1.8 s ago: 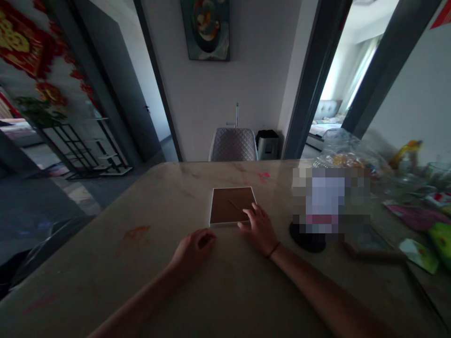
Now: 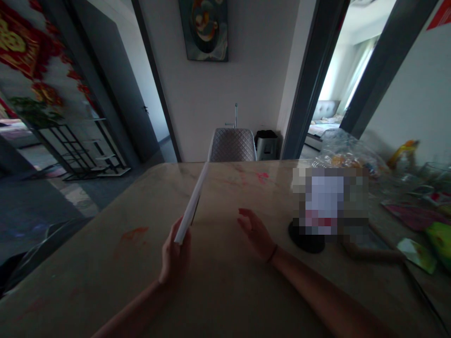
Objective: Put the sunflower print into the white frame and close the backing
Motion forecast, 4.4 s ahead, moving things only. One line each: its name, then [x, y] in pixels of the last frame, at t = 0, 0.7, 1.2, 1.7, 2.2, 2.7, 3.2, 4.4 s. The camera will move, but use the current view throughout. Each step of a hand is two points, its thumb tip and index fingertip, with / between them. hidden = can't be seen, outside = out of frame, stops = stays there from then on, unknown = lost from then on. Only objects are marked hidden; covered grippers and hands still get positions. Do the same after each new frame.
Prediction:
white picture frame: [192, 203] [220, 213] [226, 214] [226, 215] [226, 215] [228, 213] [223, 205] [218, 204]
left hand: [187, 230]/[186, 217] [216, 245]/[222, 227] [216, 245]/[218, 234] [190, 223]/[189, 250] [205, 231]/[204, 222] [213, 238]/[206, 220] [207, 234]/[197, 212] [198, 232]/[206, 216]
right hand: [239, 221]/[238, 212] [244, 215]/[239, 210] [247, 210]/[249, 207] [242, 217]/[252, 246] [248, 217]/[249, 211] [249, 214]/[250, 205] [245, 216]/[246, 204] [243, 228]/[240, 218]

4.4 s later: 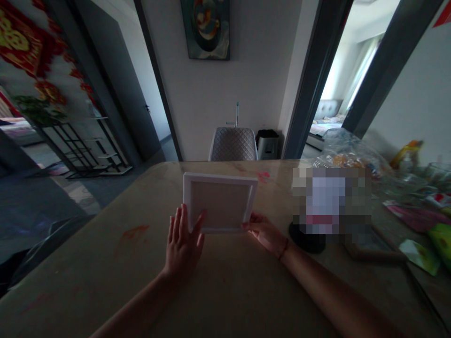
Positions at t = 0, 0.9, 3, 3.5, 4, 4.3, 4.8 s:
white picture frame: [218, 203] [218, 208] [219, 212] [227, 217] [228, 214] [229, 225] [226, 231]
brown backing board with stand: hidden hidden [220, 212] [227, 217] [228, 214] [229, 225] [226, 230]
left hand: [199, 231]/[206, 215] [204, 237]/[218, 225] unknown
right hand: [243, 227]/[240, 217] [245, 225]/[237, 219] [249, 210]/[244, 209] unknown

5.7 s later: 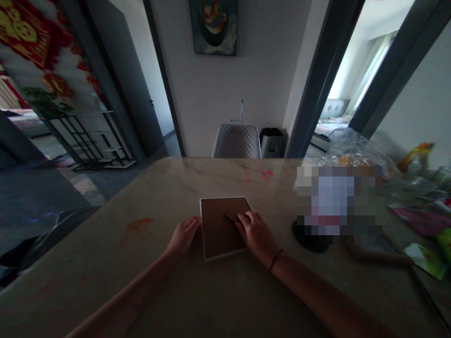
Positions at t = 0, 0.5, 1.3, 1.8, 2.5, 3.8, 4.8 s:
white picture frame: [228, 227] [226, 227] [227, 228] [229, 225] [230, 225] [226, 217] [226, 217]
brown backing board with stand: [228, 226] [226, 226] [228, 223] [229, 222] [235, 209] hidden [269, 197]
sunflower print: hidden hidden hidden hidden [226, 235] [226, 216] [226, 216]
left hand: [204, 218]/[205, 227] [205, 220]/[207, 224] [205, 219]/[204, 215] [204, 226]/[203, 211] [215, 235]/[217, 218] [204, 226]/[208, 217] [205, 226]/[207, 217]
right hand: [236, 223]/[234, 217] [236, 224]/[234, 216] [238, 220]/[238, 215] [239, 222]/[240, 212] [246, 212]/[245, 210] unknown

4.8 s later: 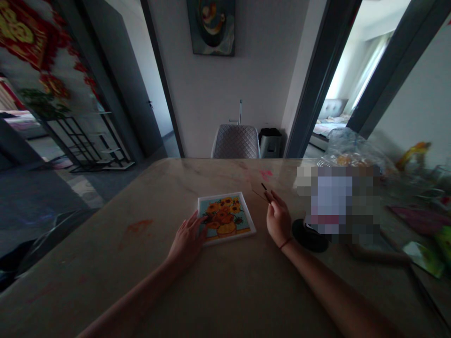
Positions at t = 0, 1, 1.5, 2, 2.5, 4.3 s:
brown backing board with stand: [268, 197] [271, 197] [278, 198] stops
left hand: [205, 227]/[207, 218] [205, 228]/[207, 218] [206, 229]/[206, 217] [206, 228]/[204, 217] [207, 228]/[204, 217] [210, 238]/[221, 228]
right hand: [272, 206]/[266, 193] [264, 210]/[268, 201] [263, 209]/[261, 201] [251, 217]/[249, 221] [247, 221]/[243, 218] [248, 213]/[247, 225]

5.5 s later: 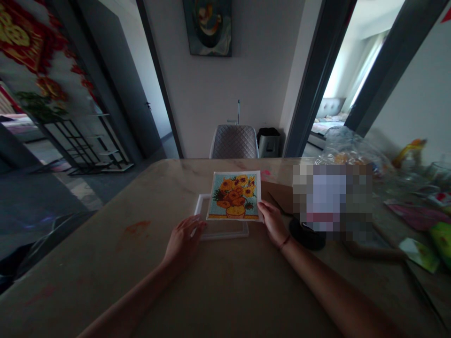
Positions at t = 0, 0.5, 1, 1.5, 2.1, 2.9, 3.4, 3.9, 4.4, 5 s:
sunflower print: [235, 196] [225, 205] [207, 195] [227, 208] [238, 192] [226, 200] [217, 207] [215, 210] [232, 192] [228, 202]
left hand: [203, 224]/[206, 224] [200, 222]/[200, 221] [189, 218]/[187, 221] [210, 232]/[205, 239] [211, 230]/[214, 236] [211, 226]/[207, 222] [194, 219]/[191, 218] [189, 214]/[187, 214] [193, 226]/[196, 219] [199, 230]/[200, 219]
right hand: [258, 203]/[255, 204] [251, 208]/[246, 207] [248, 212]/[247, 205] [238, 227]/[225, 217] [249, 205]/[243, 202] [238, 213]/[233, 210] [245, 206]/[242, 205] [241, 212]/[241, 214] [254, 204]/[252, 205] [253, 206]/[251, 208]

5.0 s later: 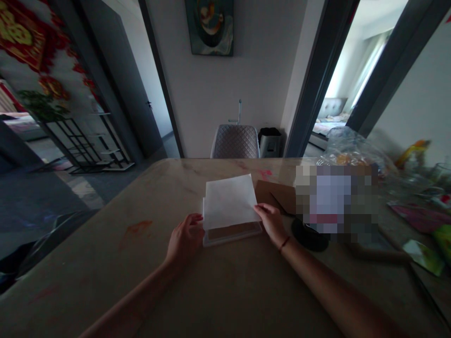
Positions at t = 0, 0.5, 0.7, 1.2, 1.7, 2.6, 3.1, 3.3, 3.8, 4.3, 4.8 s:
brown backing board with stand: [275, 197] [275, 197] [275, 197] [275, 197] [275, 197] [275, 197] [275, 197] [275, 197] [274, 196] [276, 185] [261, 177]
sunflower print: [230, 202] [229, 213] [229, 213] stops
left hand: [200, 230]/[202, 218] [201, 230]/[207, 226] [201, 229]/[208, 226] [206, 228]/[208, 225] [209, 228]/[208, 224] [210, 230]/[209, 221] stops
right hand: [255, 206]/[253, 208] [252, 211]/[251, 214] [253, 211]/[251, 215] [251, 213]/[249, 218] [251, 217]/[250, 220] [250, 218]/[247, 211] [253, 212]/[251, 203] [270, 207]/[272, 198] [280, 205]/[277, 198] [280, 199]/[279, 192] [271, 198]/[268, 188]

